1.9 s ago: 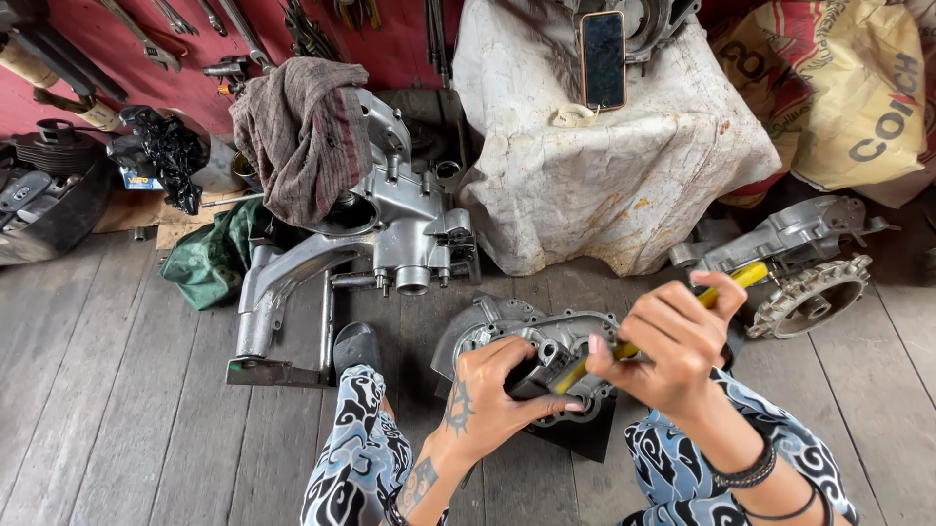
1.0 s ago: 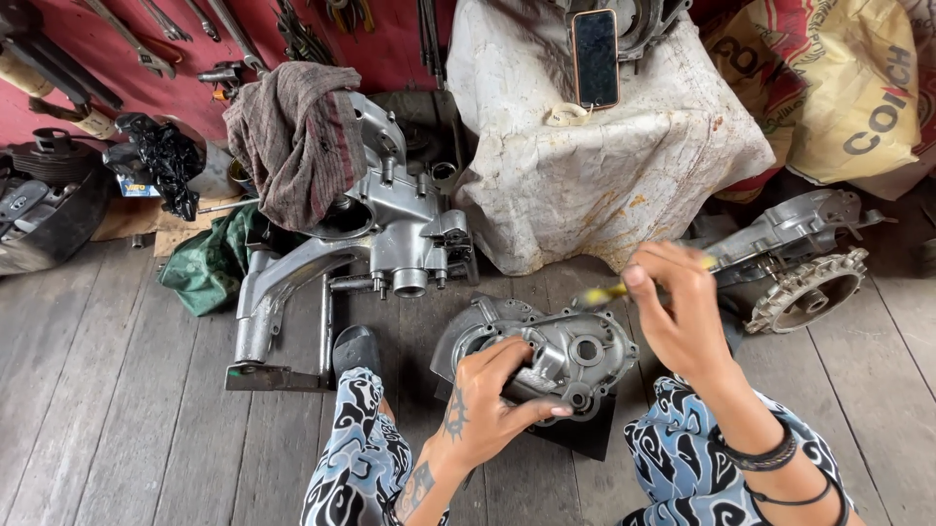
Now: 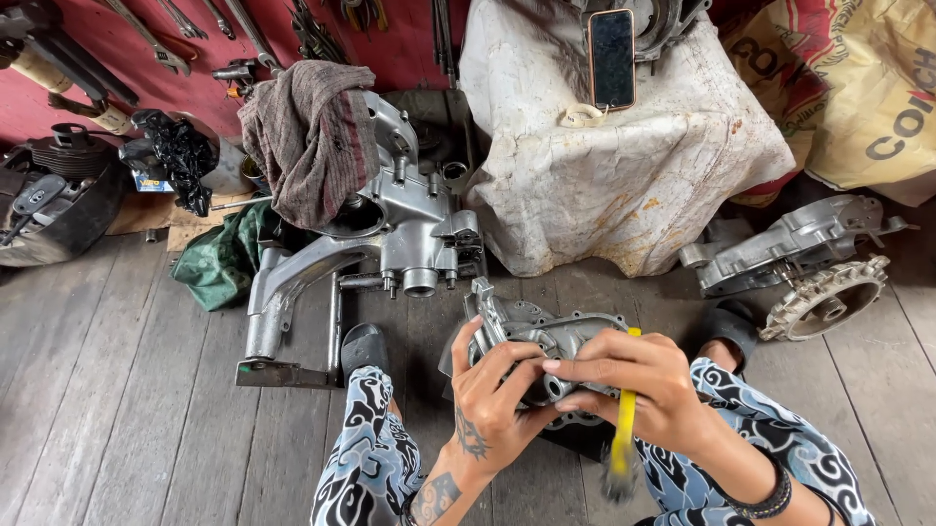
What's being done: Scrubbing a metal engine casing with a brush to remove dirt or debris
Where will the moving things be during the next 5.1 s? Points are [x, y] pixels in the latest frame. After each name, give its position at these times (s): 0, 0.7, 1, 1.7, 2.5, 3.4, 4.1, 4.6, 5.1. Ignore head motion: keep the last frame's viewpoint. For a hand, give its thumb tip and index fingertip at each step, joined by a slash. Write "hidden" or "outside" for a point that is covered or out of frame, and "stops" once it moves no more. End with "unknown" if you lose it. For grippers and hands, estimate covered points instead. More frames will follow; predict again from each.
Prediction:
yellow-handled wire brush: [626, 409] [620, 406] [627, 378] [632, 337] [586, 341] [639, 325] [632, 339] [633, 339] [645, 333]
curved silver metal brake shoe: [509, 345] [558, 351] [557, 380] [530, 425] [523, 437] [516, 425] stops
left hand: [577, 387]/[549, 370] [578, 409]/[565, 364] [581, 409]/[563, 373] [526, 352]/[549, 349] [529, 355]/[544, 352] [528, 350]/[536, 344] [525, 347]/[538, 337] [529, 341]/[542, 334] [521, 338]/[541, 329]
right hand: [562, 412]/[550, 371] [566, 397]/[561, 361] [571, 376]/[566, 373] [568, 385]/[569, 370] [585, 373]/[567, 342] [563, 367]/[612, 353] [550, 384]/[606, 368] [552, 377]/[612, 364] [558, 360]/[618, 355]

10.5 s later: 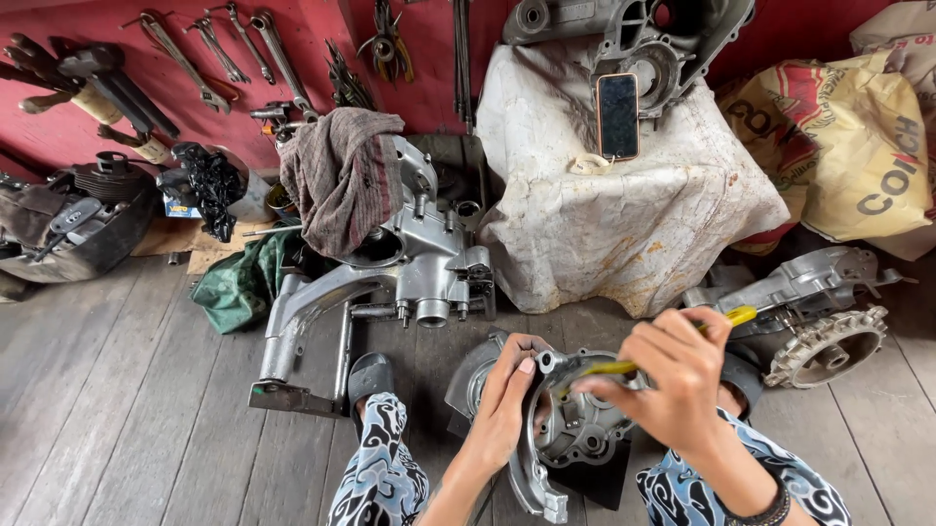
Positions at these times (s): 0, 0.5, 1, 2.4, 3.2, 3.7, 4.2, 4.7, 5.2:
yellow-handled wire brush: [652, 357] [638, 363] [653, 354] [652, 357] [653, 358] [646, 364] [651, 367] [652, 369] [640, 378]
curved silver metal brake shoe: [524, 443] [522, 437] [521, 440] [507, 447] [505, 449] [483, 447] [479, 444] [482, 442] [484, 436]
left hand: [528, 362]/[550, 360] [526, 356]/[549, 355] [528, 359]/[551, 359] [534, 368]/[545, 370] [534, 370]/[544, 372] [536, 389]/[543, 390] [544, 410]/[549, 408] [548, 407]/[556, 405] [545, 403]/[548, 402]
right hand: [570, 375]/[619, 376] [555, 388]/[611, 381] [571, 378]/[617, 373] [570, 393]/[601, 374] [572, 394]/[601, 375] [575, 417]/[604, 392] [588, 427]/[619, 400] [588, 430]/[616, 402] [585, 438]/[619, 408]

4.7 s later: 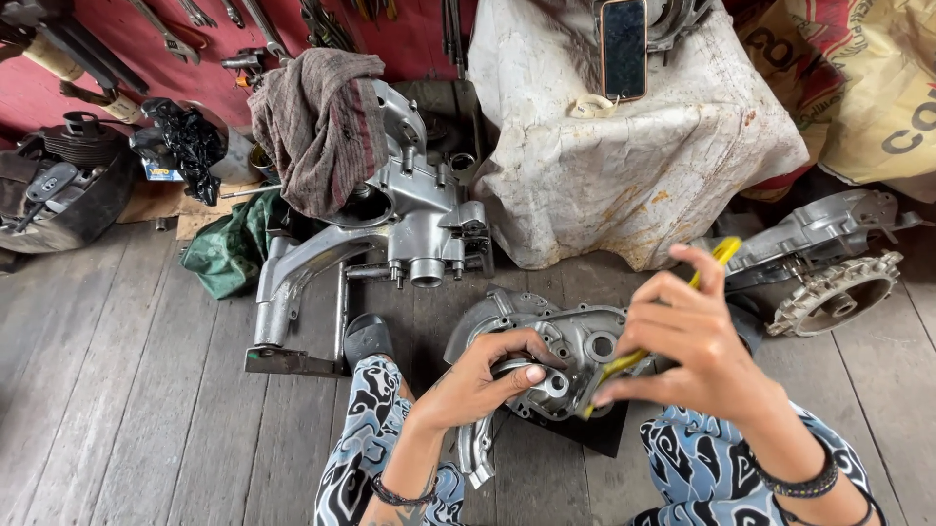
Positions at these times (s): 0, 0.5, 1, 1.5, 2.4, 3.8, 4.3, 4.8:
yellow-handled wire brush: [658, 330] [645, 340] [650, 338] [664, 323] [663, 320] [645, 337] [657, 319] [674, 306]
curved silver metal brake shoe: [478, 409] [480, 403] [481, 407] [482, 405] [483, 405] [483, 404] [498, 410] [513, 400]
left hand: [547, 372]/[555, 369] [543, 368]/[547, 365] [547, 372]/[554, 372] [547, 365]/[547, 371] [543, 360]/[546, 366] [538, 352]/[545, 355] [532, 333]/[544, 344] [529, 329]/[544, 333]
right hand: [589, 395]/[619, 366] [585, 404]/[622, 372] [585, 399]/[617, 372] [595, 380]/[629, 352] [591, 379]/[629, 352] [575, 395]/[605, 368] [571, 355]/[604, 336] [578, 335]/[619, 320]

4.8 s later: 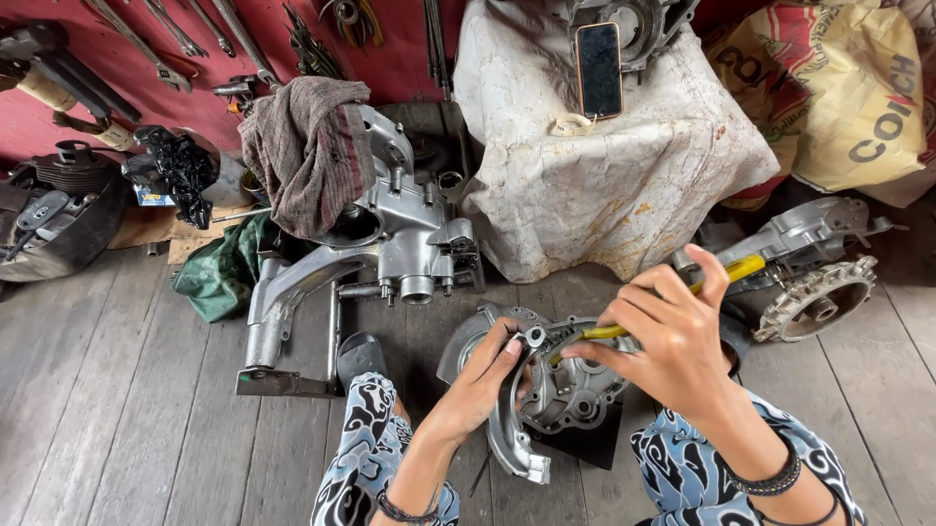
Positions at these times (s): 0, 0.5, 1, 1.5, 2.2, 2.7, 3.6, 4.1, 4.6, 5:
yellow-handled wire brush: [652, 313] [632, 330] [651, 317] [641, 327] [618, 328] [621, 337] [636, 328] [645, 317] [644, 316] [637, 326]
curved silver metal brake shoe: [505, 409] [504, 410] [505, 403] [498, 411] [509, 404] [518, 394] [520, 388] [517, 384] stops
left hand: [518, 340]/[532, 343] [516, 341]/[532, 343] [514, 338]/[527, 347] [519, 337]/[530, 346] [548, 392]/[532, 342] [548, 384]/[525, 365] [548, 373]/[521, 367] [530, 362]/[513, 373] [523, 366]/[510, 368] [530, 360]/[508, 368]
right hand: [563, 343]/[602, 328] [547, 365]/[582, 346] [556, 341]/[594, 329] [554, 360]/[589, 340] [576, 360]/[602, 349] [568, 381]/[605, 361] [572, 359]/[607, 358] [570, 347]/[616, 345] [569, 347]/[614, 341] [566, 361]/[604, 352]

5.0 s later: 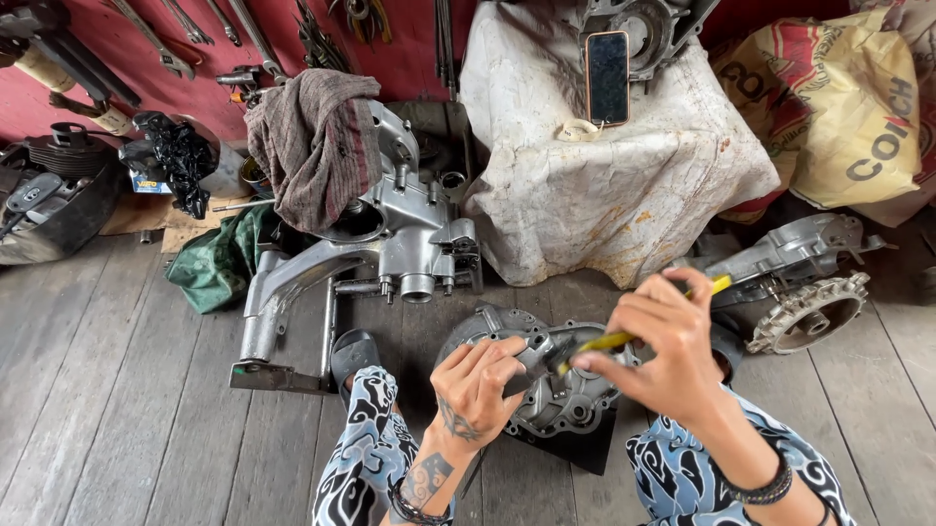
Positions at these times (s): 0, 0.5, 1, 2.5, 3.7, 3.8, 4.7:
curved silver metal brake shoe: [521, 374] [521, 375] [526, 376] [517, 377] [506, 415] stops
left hand: [533, 358]/[513, 364] [523, 364]/[516, 365] [534, 360]/[523, 369] [541, 379]/[514, 361] [528, 340]/[529, 337] [533, 339]/[538, 351] [538, 342]/[537, 356]
right hand: [571, 359]/[607, 352] [574, 344]/[619, 341] [569, 355]/[615, 353] [580, 351]/[625, 347] [559, 377]/[597, 354] [569, 365]/[601, 347] [570, 363]/[603, 345]

